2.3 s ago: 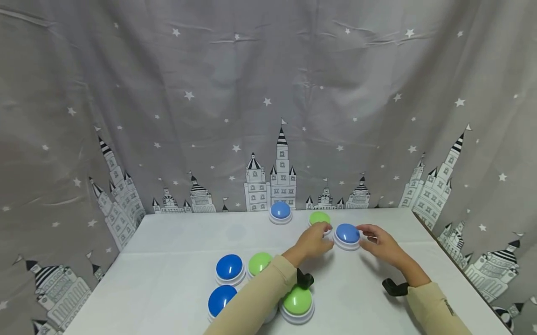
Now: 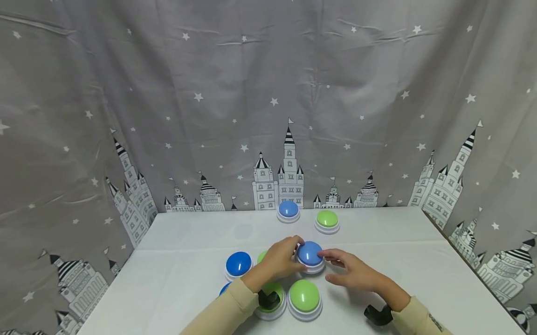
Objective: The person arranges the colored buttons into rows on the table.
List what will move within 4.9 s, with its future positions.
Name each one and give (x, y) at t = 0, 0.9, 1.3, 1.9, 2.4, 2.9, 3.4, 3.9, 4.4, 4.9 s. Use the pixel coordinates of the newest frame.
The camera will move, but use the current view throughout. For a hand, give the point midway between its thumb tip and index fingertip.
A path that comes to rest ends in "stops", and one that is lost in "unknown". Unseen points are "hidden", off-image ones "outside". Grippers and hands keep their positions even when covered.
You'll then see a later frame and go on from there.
light blue button: (310, 256) (300, 262) stops
left hand: (296, 256) (286, 263) (286, 264) (287, 263) (285, 262) (281, 248) stops
right hand: (312, 264) (303, 272) (303, 272) (304, 273) (301, 261) (289, 238) (286, 217) (278, 211) (276, 213) (283, 220)

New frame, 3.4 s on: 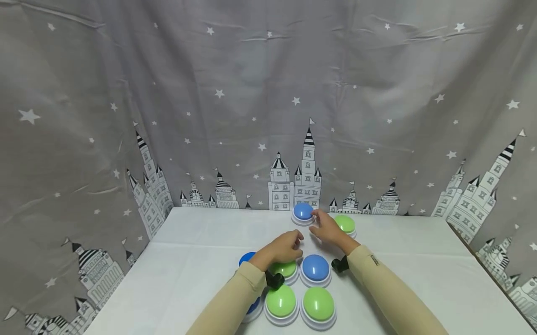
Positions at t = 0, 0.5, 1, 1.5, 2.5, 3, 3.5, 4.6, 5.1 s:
light blue button: (303, 213) (302, 213) (300, 215) (307, 223) (343, 255) (356, 271) (362, 292) (359, 310) (358, 310)
left hand: (292, 246) (292, 248) (292, 249) (292, 248) (311, 251) (333, 267) (341, 286) (339, 305) (337, 305)
right hand: (301, 220) (293, 213) (291, 215) (297, 222) (333, 252) (346, 269) (352, 290) (347, 308) (349, 295)

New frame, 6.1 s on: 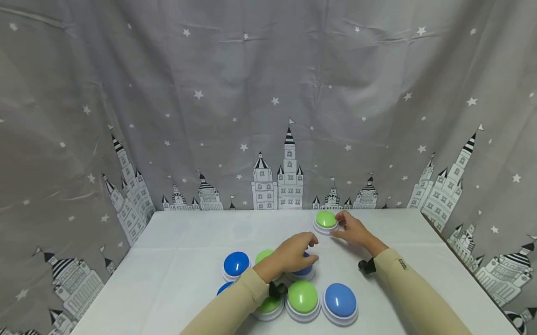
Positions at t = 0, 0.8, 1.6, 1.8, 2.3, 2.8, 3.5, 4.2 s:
green button: (326, 221) (326, 222) (325, 224) (325, 226) (327, 236) (331, 249) (333, 263) (332, 268)
left hand: (308, 250) (308, 226) (308, 223) (307, 225) (304, 234) (306, 248) (307, 263) (305, 265)
right hand: (323, 224) (318, 222) (317, 223) (317, 226) (319, 236) (324, 248) (327, 262) (324, 267)

